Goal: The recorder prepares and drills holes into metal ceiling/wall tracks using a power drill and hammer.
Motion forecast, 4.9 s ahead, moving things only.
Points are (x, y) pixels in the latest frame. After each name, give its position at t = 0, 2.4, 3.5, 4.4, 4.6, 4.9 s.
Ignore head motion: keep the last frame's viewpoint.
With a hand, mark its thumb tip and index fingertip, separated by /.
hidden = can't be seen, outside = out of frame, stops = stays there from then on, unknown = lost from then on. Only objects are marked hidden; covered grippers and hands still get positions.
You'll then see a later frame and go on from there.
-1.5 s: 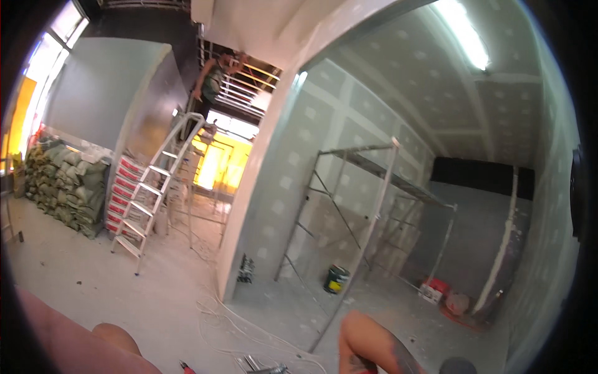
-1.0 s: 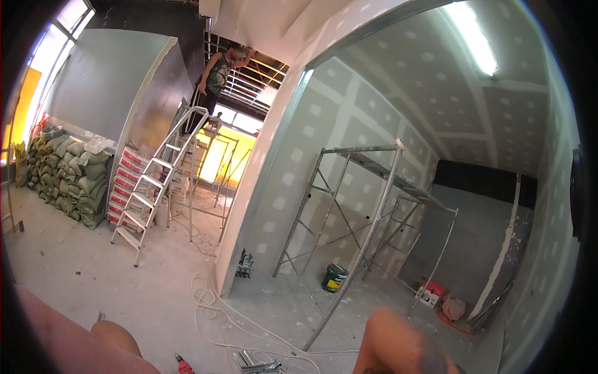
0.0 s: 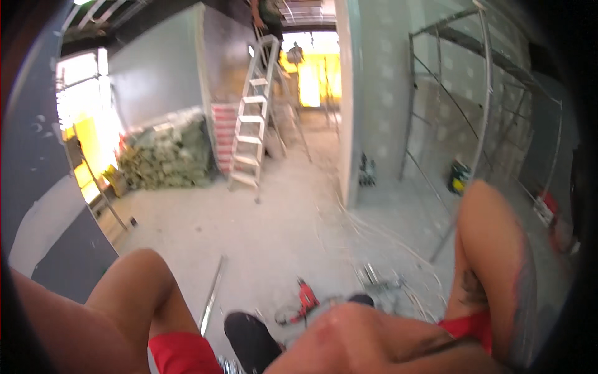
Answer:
red corded power drill: (306, 299) (306, 299) (301, 295) (291, 307) (287, 312) (283, 311)
L-shaped metal track piece: (248, 318) (248, 318) (248, 333) (272, 324) stops
right hand: (524, 162)/(509, 138) (350, 283)/(348, 285) (324, 296)/(316, 300) (315, 323)/(321, 310) (307, 329)/(312, 314) (303, 328)/(309, 314)

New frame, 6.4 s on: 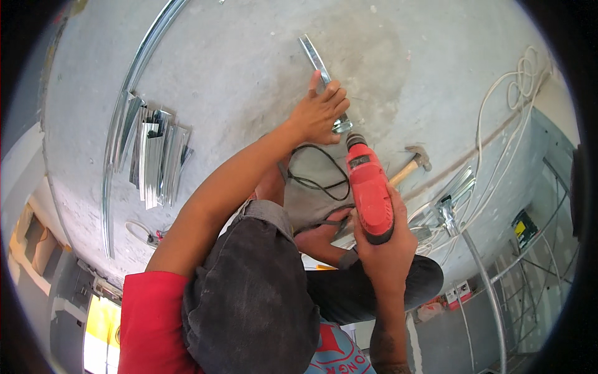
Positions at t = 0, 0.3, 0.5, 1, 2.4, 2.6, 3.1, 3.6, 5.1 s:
red corded power drill: (369, 190) (367, 189) (364, 189) (360, 177) (442, 115) (436, 110) stops
L-shaped metal track piece: (326, 79) (327, 79) (326, 79) (325, 80) (298, 71) (294, 69) (298, 69) (298, 69) (302, 65)
left hand: (342, 132)/(341, 103) (341, 132)/(341, 103) (341, 132)/(341, 102) (339, 133)/(341, 102) (323, 116)/(323, 80) (327, 117)/(323, 78) (325, 118)/(328, 74) (228, 107)/(226, 86) (334, 100)/(320, 57)
right hand: (357, 225)/(390, 183) (364, 224)/(391, 180) (369, 224)/(388, 179) (367, 212)/(377, 167) (445, 125)/(437, 106) (439, 119)/(430, 103) (395, 193)/(397, 199) (429, 248)/(442, 246) outside/(449, 369)

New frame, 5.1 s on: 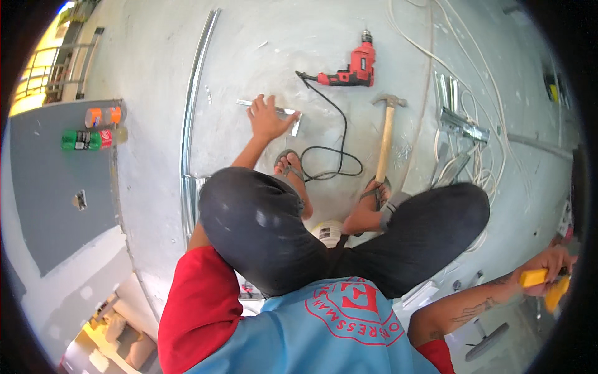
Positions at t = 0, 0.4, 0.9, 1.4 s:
yellow-handled hand riveter: (553, 280) (418, 137) (333, 150) (330, 144)
left hand: (296, 112)/(273, 97) (307, 127)/(288, 107) (305, 128)/(292, 110) (307, 128)/(294, 110)

